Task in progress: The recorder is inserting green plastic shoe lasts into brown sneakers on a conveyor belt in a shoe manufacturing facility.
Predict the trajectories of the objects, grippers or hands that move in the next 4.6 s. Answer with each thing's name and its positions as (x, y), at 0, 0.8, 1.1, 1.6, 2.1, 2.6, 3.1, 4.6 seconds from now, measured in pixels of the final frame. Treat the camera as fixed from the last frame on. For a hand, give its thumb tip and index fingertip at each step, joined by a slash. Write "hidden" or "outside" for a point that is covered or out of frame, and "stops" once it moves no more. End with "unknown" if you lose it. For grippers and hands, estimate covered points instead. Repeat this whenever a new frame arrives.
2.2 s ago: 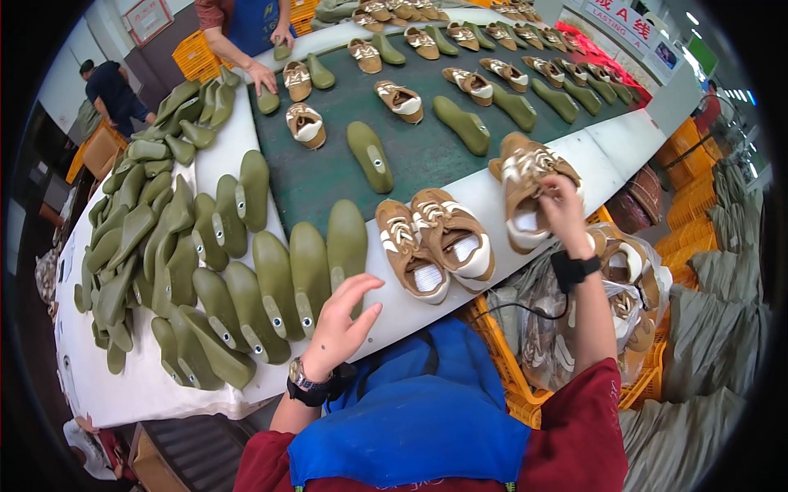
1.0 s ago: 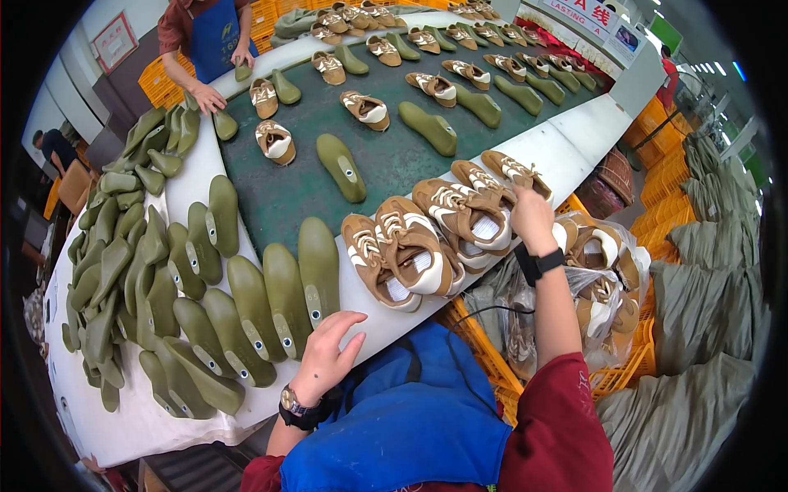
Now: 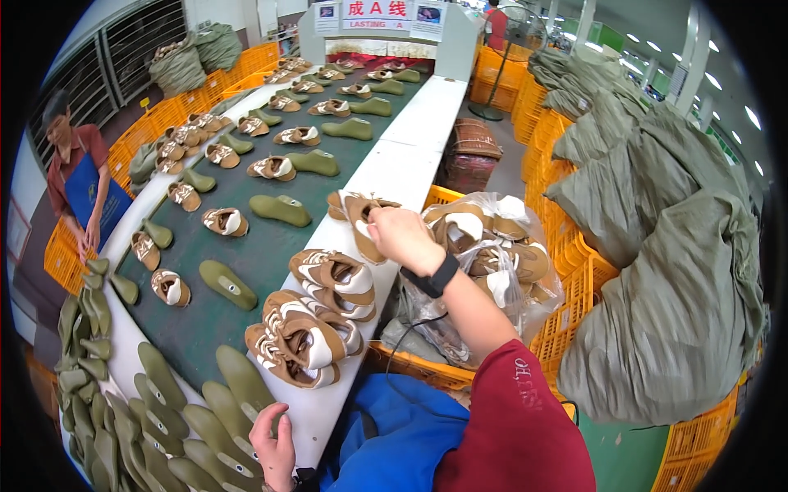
brown sneaker with white stripes: (367, 224) (239, 395) (256, 376) (263, 385) (254, 381) (247, 388) (316, 264) (323, 283)
brown sneaker with white stripes: (350, 223) (350, 223) (350, 223) (350, 223) (350, 223) (350, 223) (350, 223) (203, 429)
left hand: (284, 420)/(284, 410) (251, 430)/(213, 412) (257, 404)/(227, 389) (247, 411)/(214, 398) (261, 415)/(258, 397) (242, 418)/(237, 400) (301, 404)/(281, 383) (252, 439)/(229, 421)
right hand: (370, 228)/(376, 227) (256, 418)/(239, 406) (276, 390)/(261, 384) (293, 412)/(282, 416) (285, 390)/(262, 378) (295, 406)/(272, 391) (355, 289)/(346, 275) (278, 466)/(263, 462)

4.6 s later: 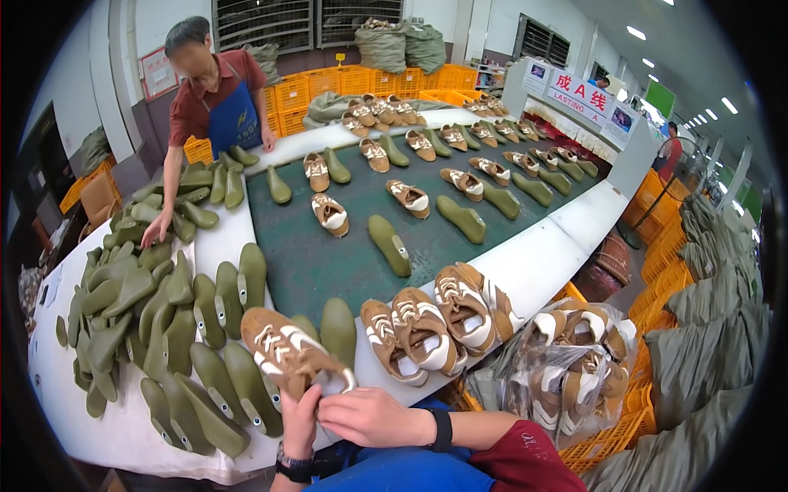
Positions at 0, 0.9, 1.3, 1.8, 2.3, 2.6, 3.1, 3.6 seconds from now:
brown sneaker with white stripes: (295, 357) (335, 344) (343, 361) (351, 363) (322, 369) (351, 352) (418, 326) (431, 336)
green plastic shoe last: (339, 335) (339, 335) (339, 335) (339, 335) (339, 335) (339, 335) (337, 347) (328, 274)
left hand: (319, 389)/(305, 363) (325, 378)/(318, 367) (314, 379)/(301, 362) (343, 399)/(357, 395) (322, 385)/(310, 359) (308, 398)/(288, 373) (343, 389)/(336, 356) (332, 284)/(321, 269)
right hand: (332, 424)/(325, 414) (352, 374)/(343, 364) (361, 395)/(353, 403) (383, 355)/(390, 332) (355, 428)/(347, 404) (388, 375)/(392, 356) (461, 371)/(467, 353) (462, 406)/(469, 382)

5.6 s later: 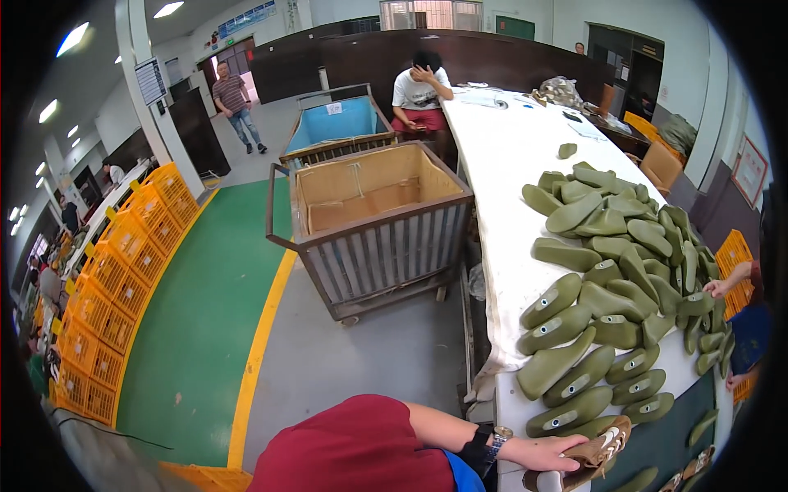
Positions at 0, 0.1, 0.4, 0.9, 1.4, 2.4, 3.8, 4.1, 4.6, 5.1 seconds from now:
brown sneaker with white stripes: (586, 455) (589, 474) (622, 444) (647, 449) (658, 456) (651, 483) stops
left hand: (575, 467)/(591, 444) (581, 484)/(600, 458) (621, 442)/(635, 429) (662, 442)/(668, 417) (636, 473)/(655, 461) (398, 372)/(401, 375) (371, 349)/(380, 354) (341, 346)/(350, 352) (569, 368)/(586, 346) (571, 434)/(592, 416)

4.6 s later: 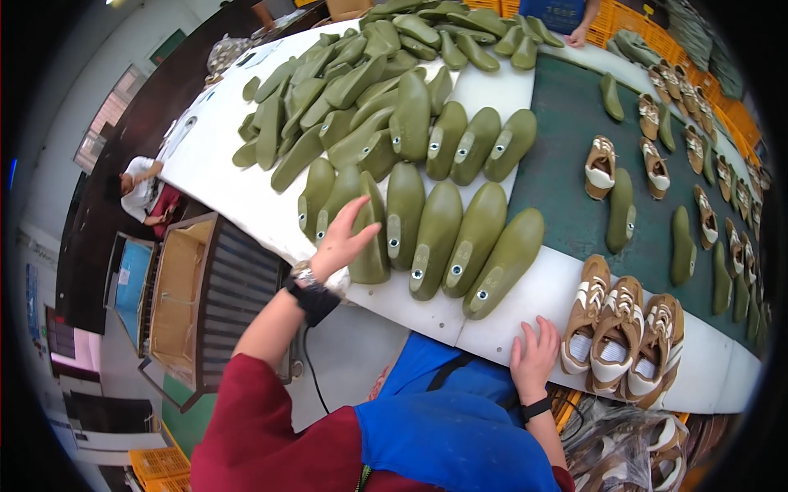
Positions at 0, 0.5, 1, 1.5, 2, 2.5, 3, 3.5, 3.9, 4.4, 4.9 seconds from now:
brown sneaker with white stripes: (617, 333) (617, 333) (617, 333) (617, 333) (617, 333) (617, 333) (617, 333) (617, 333) (628, 325) (506, 263) (490, 268)
green plastic shoe last: (511, 144) (511, 144) (511, 144) (511, 144) (506, 146) (523, 162) (525, 170) (547, 176) stops
left hand: (376, 229)/(368, 198) (458, 255)/(453, 222) (493, 283)/(486, 254) (447, 288)/(463, 247) (505, 160)/(509, 133) (526, 178)/(531, 155) (534, 197)/(539, 159) (491, 312)/(509, 282) (499, 315)/(514, 283) (504, 282)/(515, 244) (473, 244)/(504, 239)
right hand: (518, 342)/(526, 327) (511, 342)/(519, 327) (558, 356)/(567, 338) (493, 325)/(515, 290) (497, 352)/(510, 335) (496, 351)/(509, 333) (494, 348)/(509, 330) (545, 362)/(559, 345) (602, 362)/(617, 361) (484, 355)/(507, 345) (472, 364)/(486, 353)

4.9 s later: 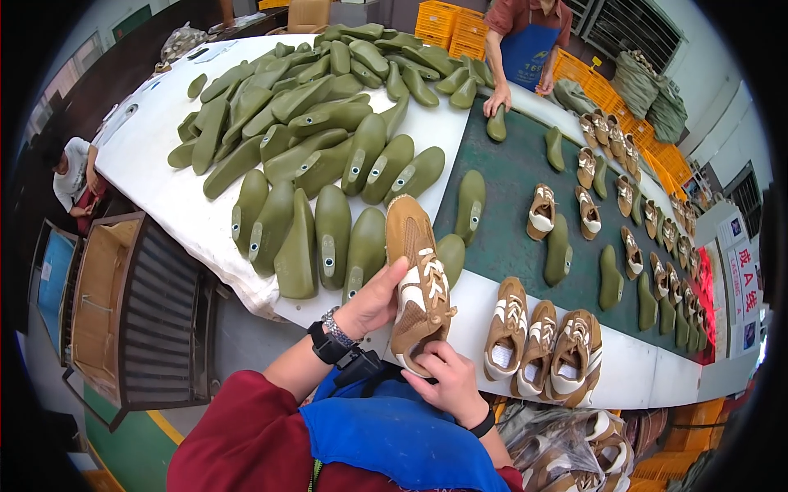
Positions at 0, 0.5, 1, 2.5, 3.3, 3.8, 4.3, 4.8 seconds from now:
brown sneaker with white stripes: (419, 285) (409, 294) (398, 297) (435, 289) (439, 289) (439, 289) (448, 297) (446, 297)
left hand: (408, 261)/(433, 259) (392, 258)/(412, 253) (375, 240)/(389, 240) (395, 289)/(411, 286) (387, 280)/(403, 286) (384, 278)/(400, 285) (400, 304)/(417, 289) (408, 312)/(416, 291)
right hand: (406, 373)/(419, 362) (398, 378)/(412, 371) (392, 381)/(407, 373) (390, 373)/(395, 359) (388, 365)/(397, 358) (386, 365)/(395, 358) (383, 371)/(391, 356) (384, 375)/(394, 360)

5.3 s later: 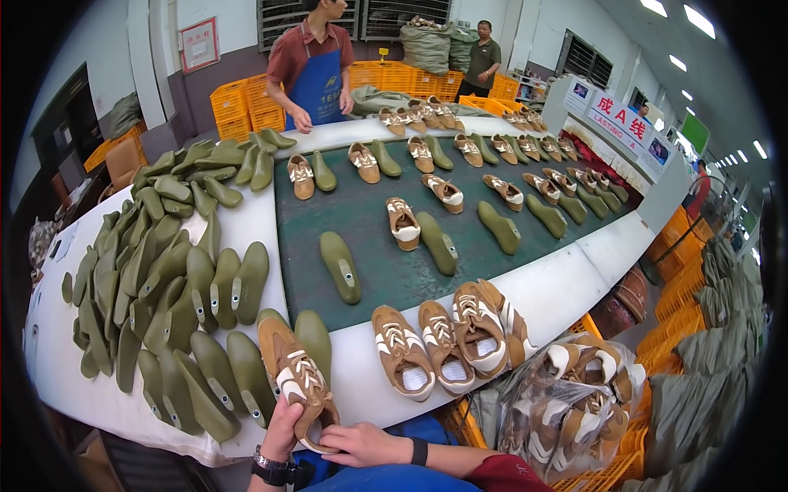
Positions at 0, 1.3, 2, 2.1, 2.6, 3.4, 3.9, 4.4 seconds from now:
brown sneaker with white stripes: (298, 381) (321, 360) (286, 266) (296, 259) (317, 225) (313, 234) stops
left hand: (299, 404)/(302, 379) (336, 429)/(326, 394) (281, 291)/(272, 275) (295, 277)/(285, 262) (311, 258)/(295, 232) (258, 354)/(250, 317) (285, 404)/(256, 376) (283, 405)/(256, 376)
right hand: (326, 458)/(323, 443) (340, 430)/(339, 416) (366, 419)/(361, 406) (364, 416)/(361, 403) (363, 426)/(359, 414) (370, 412)/(368, 401) (361, 413)/(355, 401) (360, 412)/(355, 400)

